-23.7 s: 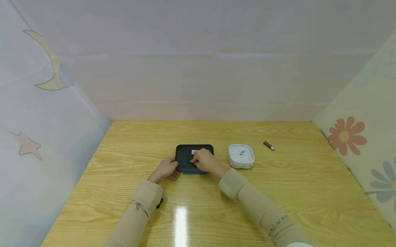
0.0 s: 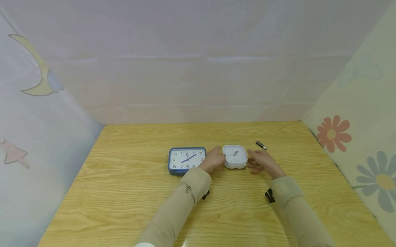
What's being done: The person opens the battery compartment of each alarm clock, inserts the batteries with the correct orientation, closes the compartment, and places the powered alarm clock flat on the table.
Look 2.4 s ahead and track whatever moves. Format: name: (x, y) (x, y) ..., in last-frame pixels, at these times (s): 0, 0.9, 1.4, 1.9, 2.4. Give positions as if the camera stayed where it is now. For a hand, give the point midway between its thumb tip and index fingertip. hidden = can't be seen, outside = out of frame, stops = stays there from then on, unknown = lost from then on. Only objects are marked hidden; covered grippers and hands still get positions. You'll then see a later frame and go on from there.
left hand: (226, 152) (229, 157) (232, 158) (237, 159) (241, 158)

